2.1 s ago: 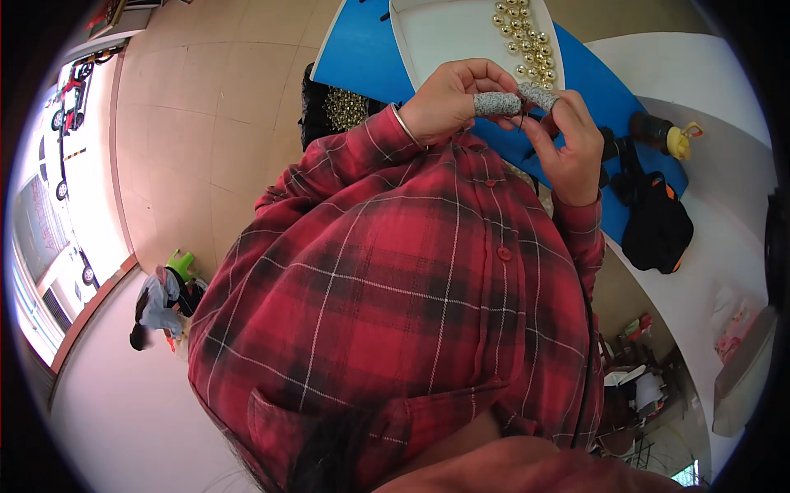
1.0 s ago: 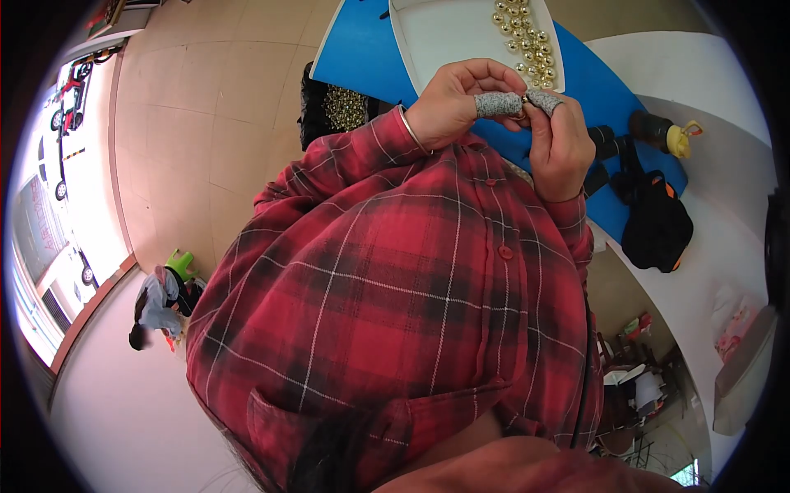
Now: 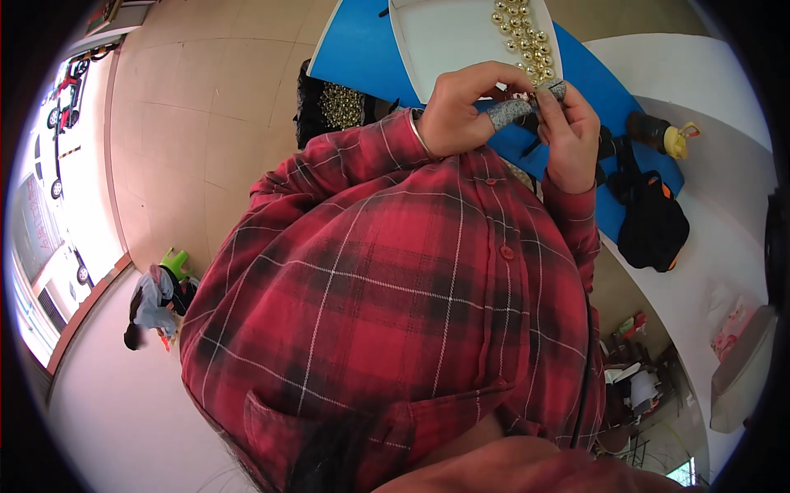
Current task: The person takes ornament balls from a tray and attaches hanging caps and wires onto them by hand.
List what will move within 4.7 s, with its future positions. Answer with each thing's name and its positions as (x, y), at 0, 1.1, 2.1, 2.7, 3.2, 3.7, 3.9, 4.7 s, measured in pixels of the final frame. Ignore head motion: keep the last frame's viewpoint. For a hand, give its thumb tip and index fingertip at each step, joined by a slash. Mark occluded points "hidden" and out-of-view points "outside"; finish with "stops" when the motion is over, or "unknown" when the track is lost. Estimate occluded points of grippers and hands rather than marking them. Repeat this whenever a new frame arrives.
small gold ornament ball: (523, 99) (529, 88) (525, 102) (524, 92) (527, 93) (527, 95) (526, 101) (514, 115)
thin black hanging wire: (548, 89) (557, 110) (537, 110) (535, 106) (540, 100) (540, 99) (540, 102) (531, 110)
left hand: (513, 110)/(527, 85) (516, 101)/(528, 75) (515, 111)/(535, 92) (513, 109)/(533, 83) (515, 109)/(531, 84) (515, 108)/(531, 91) (517, 114)/(531, 97) (504, 117)/(519, 112)
right hand: (544, 95)/(536, 97) (538, 104)/(548, 102) (553, 103)/(542, 115) (543, 119)/(545, 109) (548, 112)/(548, 111) (556, 109)/(560, 115) (557, 107)/(563, 116) (570, 100)/(562, 99)

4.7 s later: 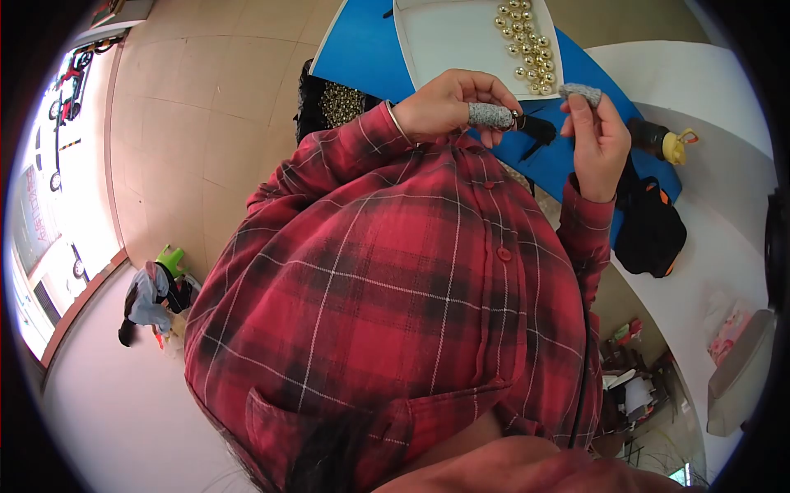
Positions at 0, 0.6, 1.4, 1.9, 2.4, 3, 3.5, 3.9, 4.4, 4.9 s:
small gold ornament ball: (512, 117) (338, 112) hidden hidden hidden hidden hidden hidden hidden hidden
small gold ornament ball: hidden hidden hidden hidden hidden (477, 101) (520, 107) (525, 105) (517, 103) (517, 97)
thin black hanging wire: hidden hidden hidden hidden hidden hidden hidden (534, 112) (514, 80) (514, 76)
left hand: (503, 119)/(517, 114) (334, 106)/(339, 103) (472, 71)/(483, 63) (497, 78)/(503, 78) (476, 79)/(481, 73) (469, 99)/(478, 90) (507, 103)/(520, 95) (513, 106)/(525, 94) (504, 104)/(517, 91) (504, 99)/(517, 87)
right hand: (568, 103)/(560, 102) (525, 122)/(523, 124) (530, 160)/(536, 164) (525, 202)/(530, 210) (533, 163)/(536, 165) (542, 157)/(543, 161) (556, 149)/(555, 145) (542, 132)/(544, 133) (528, 123)/(529, 124) (541, 116)/(531, 119)

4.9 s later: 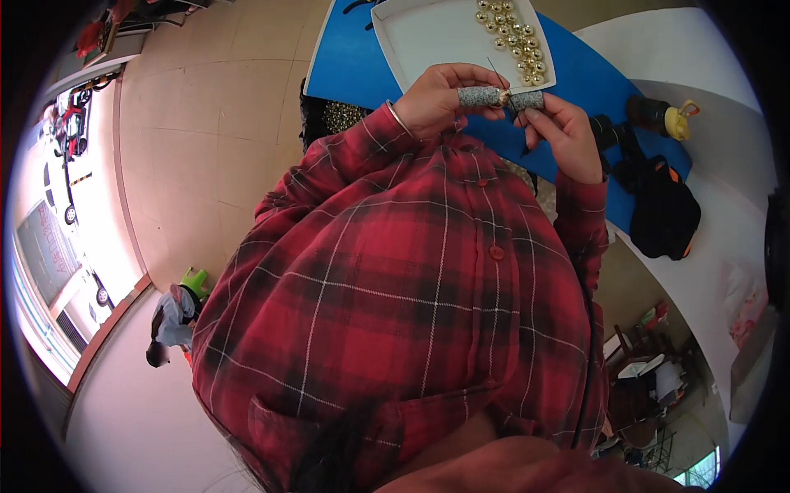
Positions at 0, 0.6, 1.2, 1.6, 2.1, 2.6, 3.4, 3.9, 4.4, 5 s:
thin black hanging wire: (497, 75) (491, 70) (493, 67) (498, 74) (505, 84) (511, 95) (517, 95) (510, 90) (513, 85) (516, 79)
right hand: (530, 112)/(520, 116) (530, 107)/(521, 110) (517, 97)/(515, 99) (517, 90)/(512, 89) (514, 93)/(514, 93) (521, 106)/(522, 104) (517, 105)/(518, 91) (515, 100)/(517, 91) (517, 99)/(521, 95) (521, 107)/(524, 107)

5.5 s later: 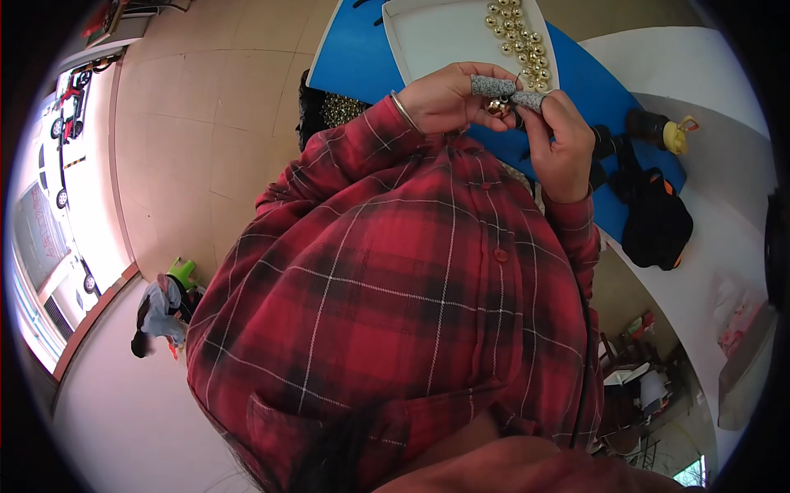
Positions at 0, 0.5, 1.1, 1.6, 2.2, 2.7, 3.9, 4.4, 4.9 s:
small gold ornament ball: (497, 107) (501, 106) (512, 112) (511, 111) (512, 104) (511, 108) (512, 112) (516, 108) (517, 100)
thin black hanging wire: (513, 95) (513, 95) (515, 100) (516, 100) (521, 97) (541, 100) (522, 104) (527, 100) (539, 88)
left hand: (503, 85)/(518, 89) (501, 84)/(513, 86) (502, 103)/(507, 88) (502, 103)/(504, 86) (504, 96)/(509, 80) (501, 102)/(509, 86) (501, 107)/(512, 93) (504, 114)/(515, 95) (503, 114)/(516, 91)

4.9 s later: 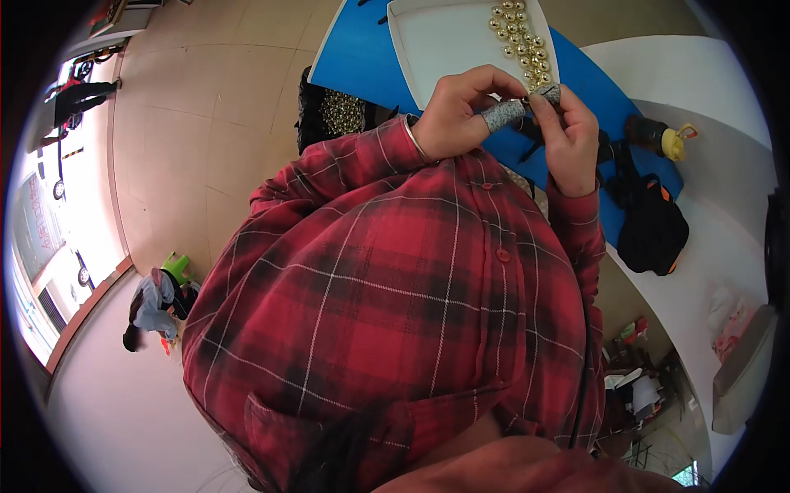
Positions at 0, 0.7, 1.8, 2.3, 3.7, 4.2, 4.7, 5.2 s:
small gold ornament ball: (522, 102) (517, 96) (519, 108) (517, 97) (524, 112) (516, 124) hidden hidden
thin black hanging wire: (544, 91) (534, 99) hidden (525, 104) (534, 109) (529, 114) (458, 87) hidden
left hand: (508, 116)/(521, 93) (508, 108)/(518, 85) (506, 115)/(527, 99) (505, 113)/(517, 87) (510, 124)/(526, 111) (504, 131)/(520, 122) (437, 98)/(446, 91) (309, 115)/(310, 117)
right hand: (535, 100)/(534, 105) (543, 113)/(551, 101) (541, 111)/(536, 116) (546, 118)/(552, 116) (544, 108)/(560, 122) (545, 115)/(545, 117) (659, 287)/(588, 251) (611, 442)/(539, 378)

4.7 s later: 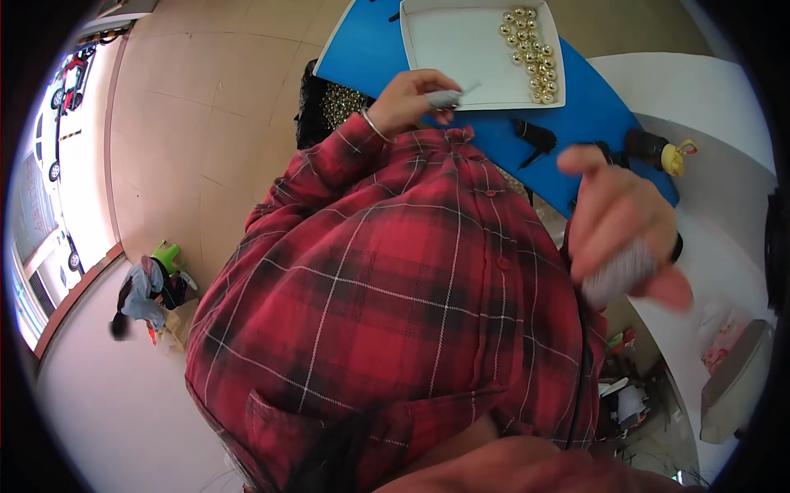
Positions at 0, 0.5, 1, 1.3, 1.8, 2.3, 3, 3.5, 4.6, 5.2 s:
small gold ornament ball: hidden hidden hidden hidden hidden (485, 104) (509, 116) (501, 123) hidden (499, 123)
left hand: (448, 99)/(457, 93) (312, 109)/(314, 111) (465, 63)/(479, 56) (508, 65)/(522, 64) (495, 73)/(504, 71) (483, 97)/(489, 96) (497, 109)/(510, 106) (493, 117)/(504, 114) unknown
right hand: (667, 291)/(602, 255) (638, 429)/(558, 376) (670, 352)/(580, 341) (672, 285)/(611, 275) (552, 185)/(550, 184) (540, 163)/(541, 168) (551, 166)/(551, 168) (538, 159)/(542, 159) stops

